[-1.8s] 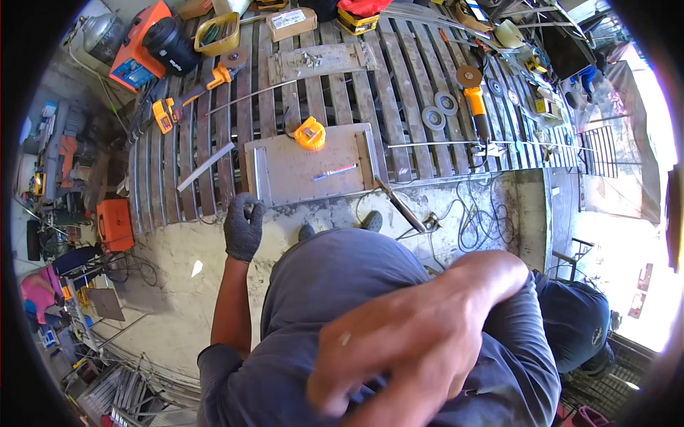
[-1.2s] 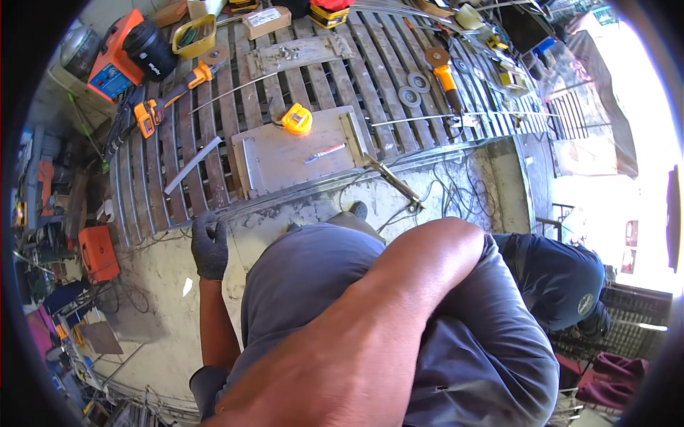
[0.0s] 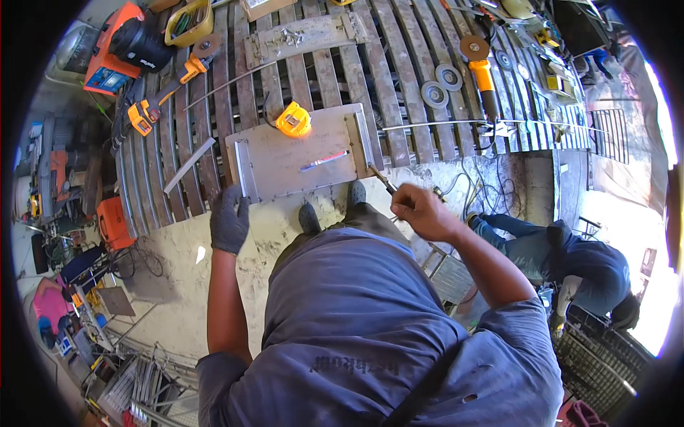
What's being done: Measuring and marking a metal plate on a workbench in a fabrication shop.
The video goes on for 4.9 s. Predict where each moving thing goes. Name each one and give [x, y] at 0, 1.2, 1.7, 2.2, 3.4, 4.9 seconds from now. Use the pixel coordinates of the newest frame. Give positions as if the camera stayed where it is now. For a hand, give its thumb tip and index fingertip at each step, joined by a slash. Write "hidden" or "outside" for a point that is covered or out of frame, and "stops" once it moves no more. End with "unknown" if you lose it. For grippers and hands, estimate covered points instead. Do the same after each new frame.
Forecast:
left hand: [245, 200]/[238, 185] [236, 191]/[232, 153] [236, 192]/[233, 154] [239, 200]/[231, 171] [240, 223]/[244, 204] [248, 187]/[242, 150]
right hand: [393, 207]/[398, 207] [374, 146]/[366, 125] [373, 122]/[371, 71] [370, 131]/[388, 78] [371, 134]/[397, 87] [383, 162]/[396, 138]

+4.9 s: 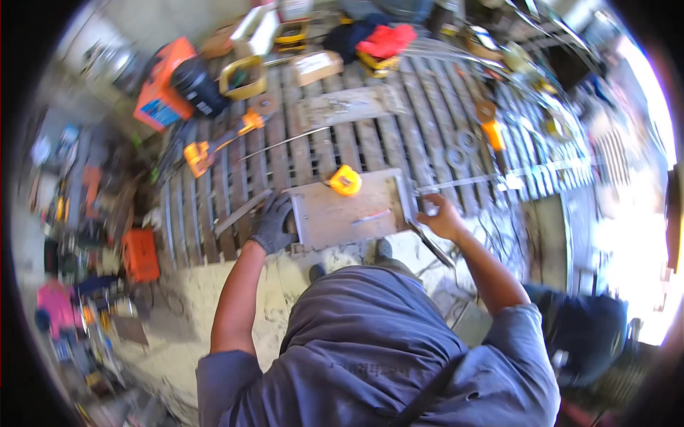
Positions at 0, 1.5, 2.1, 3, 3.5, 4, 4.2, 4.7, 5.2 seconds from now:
silver locking pliers: [509, 183] [505, 181] [514, 188] [548, 194] [353, 279] [306, 293] [310, 283] [305, 275] [306, 270]
left hand: [297, 236]/[294, 202] [288, 264]/[271, 242] [322, 306]/[302, 291] [284, 274]/[274, 254] [298, 271]/[304, 253] [321, 278]/[320, 277] [321, 265]/[320, 269] [317, 254]/[317, 258] [319, 255]/[319, 261]
right hand: [417, 217]/[427, 197] [495, 190]/[494, 191] [501, 189]/[499, 193] [537, 207]/[536, 201] [369, 288]/[367, 289] [314, 309]/[315, 313] [318, 295]/[314, 300] [313, 280]/[314, 288] [319, 279]/[316, 285]

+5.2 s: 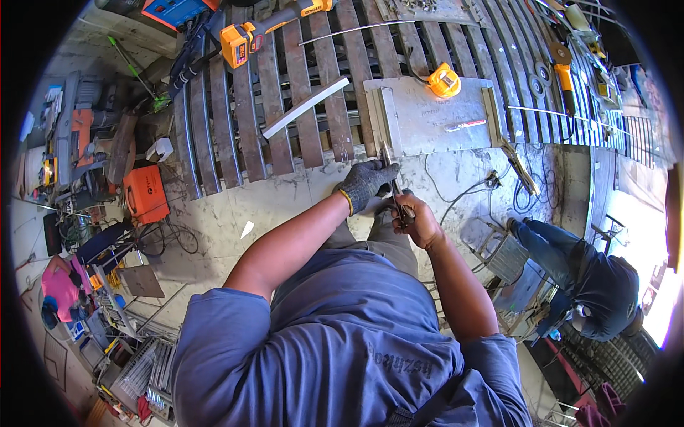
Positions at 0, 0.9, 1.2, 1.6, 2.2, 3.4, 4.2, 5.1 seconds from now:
silver locking pliers: [393, 185] [391, 186] [392, 192] [385, 196] [378, 194] [361, 184] stops
left hand: [397, 167]/[394, 175] [401, 183]/[399, 194] [396, 182]/[396, 192] [387, 175]/[390, 183] [381, 174]/[384, 184] [374, 161]/[369, 174] [381, 177]/[361, 182] [375, 180]/[352, 178]
right hand: [399, 196]/[393, 204] [395, 193]/[390, 198] [405, 208]/[392, 213] [385, 222]/[381, 228] [379, 219]/[386, 224] [347, 208]/[352, 221] [358, 196]/[353, 198] [344, 208]/[344, 212]

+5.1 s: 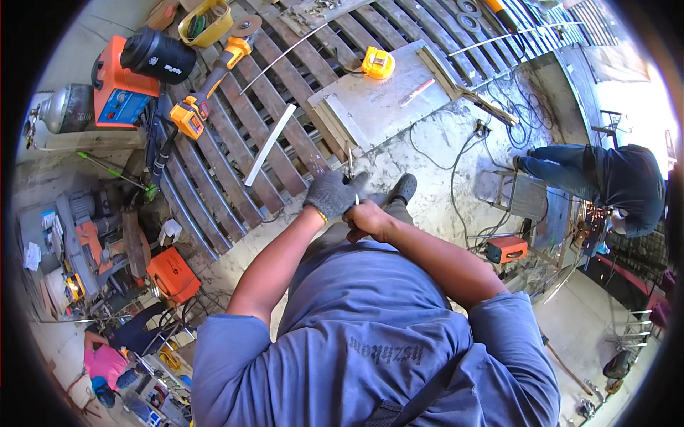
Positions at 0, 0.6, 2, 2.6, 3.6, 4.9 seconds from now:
silver locking pliers: [354, 189] [373, 200] [373, 173] [372, 174] [379, 191] [380, 188]
left hand: [362, 180]/[342, 187] [329, 136]/[323, 116] [335, 157]/[329, 119] [342, 159]/[329, 126] [376, 181]/[369, 185] [383, 180]/[378, 182]
right hand: [345, 217]/[347, 220] [366, 236]/[362, 230] [363, 195]/[372, 200] [366, 188]/[382, 196] [390, 200]/[383, 210] [384, 197]/[388, 216]

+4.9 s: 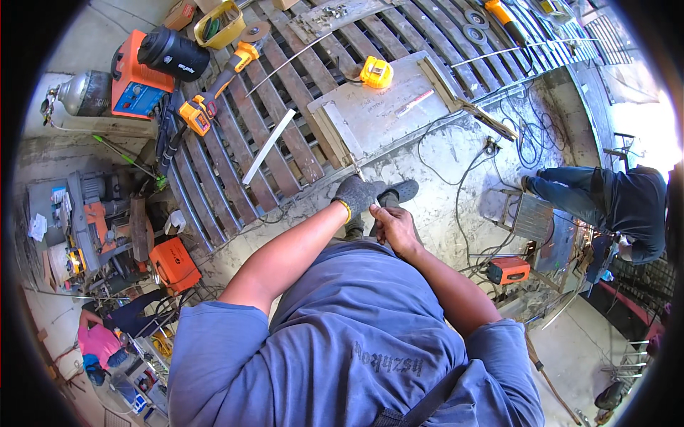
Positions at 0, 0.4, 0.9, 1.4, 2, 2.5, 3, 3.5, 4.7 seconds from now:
silver locking pliers: [371, 196] [365, 190] [362, 184] [360, 181] [360, 179] [363, 179] stops
left hand: [378, 189]/[374, 191] [343, 162]/[327, 137] [343, 169]/[320, 115] [345, 169]/[327, 116] [343, 171]/[326, 119] [346, 168]/[326, 115] [320, 127]/[310, 124] [297, 135]/[290, 142] [315, 137]/[304, 153]
right hand: [374, 205]/[377, 224] [369, 209]/[372, 221] [360, 208]/[363, 213] [353, 206]/[361, 211] [357, 191]/[372, 203] [359, 191]/[381, 195] [489, 175]/[492, 164] [636, 176]/[660, 172] [424, 73]/[418, 59]

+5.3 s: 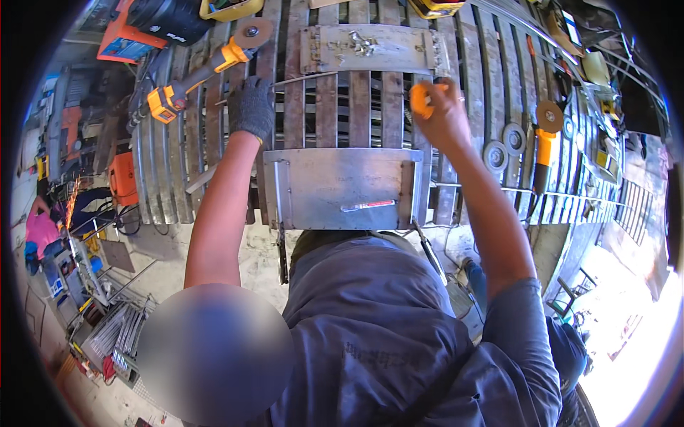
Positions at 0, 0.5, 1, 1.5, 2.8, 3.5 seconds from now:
yellow tape measure: [423, 100] [460, 103] stops
red and white marker pen: [368, 205] [368, 205] [362, 140] [357, 117] stops
short thin metal rod: [291, 80] [335, 142] [349, 142] [356, 187] [357, 212] [355, 215]
left hand: [268, 91]/[268, 82] [325, 150]/[319, 141] [344, 140]/[347, 135] [353, 193]/[352, 187] [347, 213]/[350, 209] [345, 211]/[346, 207]
right hand: [419, 113]/[424, 84] [434, 182]/[438, 184] [437, 239]/[444, 234] [428, 245]/[425, 249] [384, 204]/[374, 206] [403, 251]/[396, 245]

